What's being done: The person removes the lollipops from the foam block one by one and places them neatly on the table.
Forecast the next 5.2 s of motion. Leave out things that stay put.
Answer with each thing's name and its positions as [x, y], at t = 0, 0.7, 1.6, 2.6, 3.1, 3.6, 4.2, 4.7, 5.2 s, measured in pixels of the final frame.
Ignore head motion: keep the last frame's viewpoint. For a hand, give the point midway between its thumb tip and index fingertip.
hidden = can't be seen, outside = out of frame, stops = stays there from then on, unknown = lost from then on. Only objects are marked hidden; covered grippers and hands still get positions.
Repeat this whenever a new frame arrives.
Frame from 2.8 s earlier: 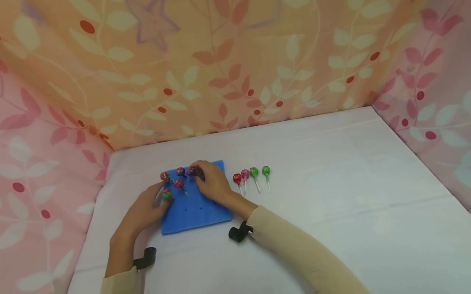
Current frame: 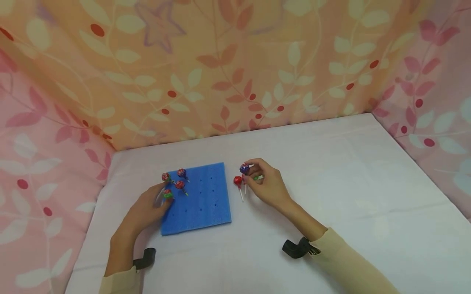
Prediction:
purple lollipop: [244, 169] [262, 166] [273, 168] stops
right hand: [244, 172] [261, 169] [273, 172] [273, 175] [274, 173] [267, 171] [245, 175] [233, 178] [215, 180]

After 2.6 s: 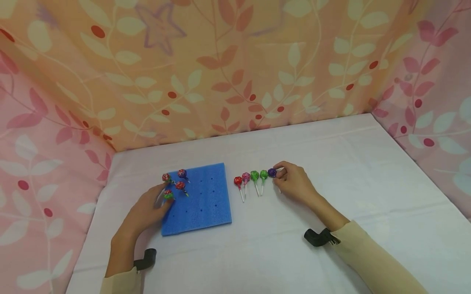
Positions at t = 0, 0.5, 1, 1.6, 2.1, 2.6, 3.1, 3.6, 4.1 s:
right hand: [273, 175] [274, 174] [267, 171] [246, 175] [233, 179] [216, 181] [197, 185] [184, 186] [178, 188]

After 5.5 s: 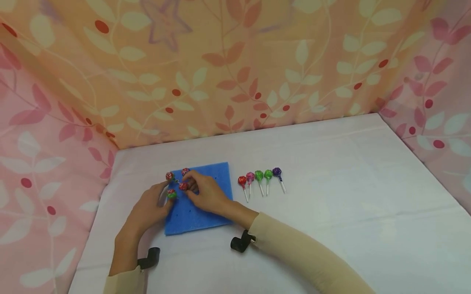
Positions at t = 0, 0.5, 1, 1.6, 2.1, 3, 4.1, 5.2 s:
dark red lollipop with yellow stick: [183, 186] [183, 181] [200, 177] [213, 177] [229, 175] [255, 171] [283, 168] [288, 169]
right hand: [181, 188] [182, 183] [198, 180] [213, 180] [228, 178] [254, 174] [283, 171] [289, 171]

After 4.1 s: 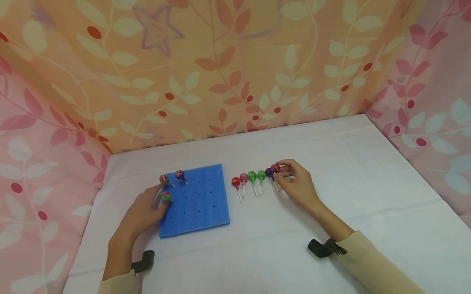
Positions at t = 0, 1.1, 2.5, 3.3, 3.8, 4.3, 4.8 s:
right hand: [275, 171] [281, 171] [272, 169] [244, 176] [236, 180] [230, 183] [210, 191]

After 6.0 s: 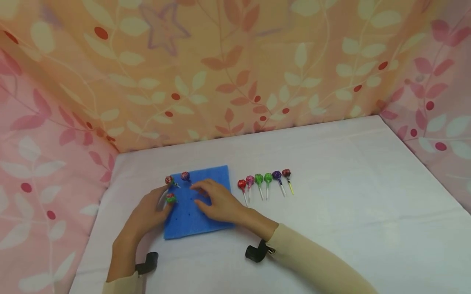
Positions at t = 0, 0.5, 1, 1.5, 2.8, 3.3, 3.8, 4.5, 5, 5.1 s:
green lollipop: [171, 198] [171, 198] [171, 198] [171, 198] [169, 197] [174, 190] [192, 189] [220, 187] [240, 181] [242, 181]
right hand: [191, 197] [187, 196] [181, 196] [176, 197] [168, 197] [172, 191] [190, 193] [220, 190] [239, 184] [241, 185]

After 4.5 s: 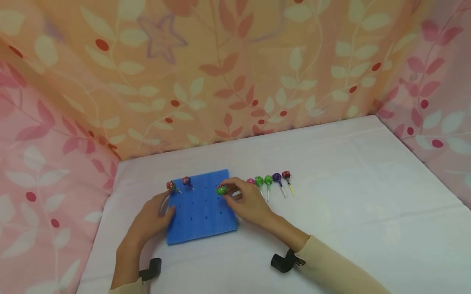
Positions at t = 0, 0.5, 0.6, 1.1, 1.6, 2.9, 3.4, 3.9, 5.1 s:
green lollipop: [222, 190] [240, 184] [243, 184] [257, 184] [275, 180] [295, 171] stops
right hand: [221, 193] [239, 187] [242, 187] [258, 187] [275, 184] [296, 174] [296, 175] [297, 175] [292, 174]

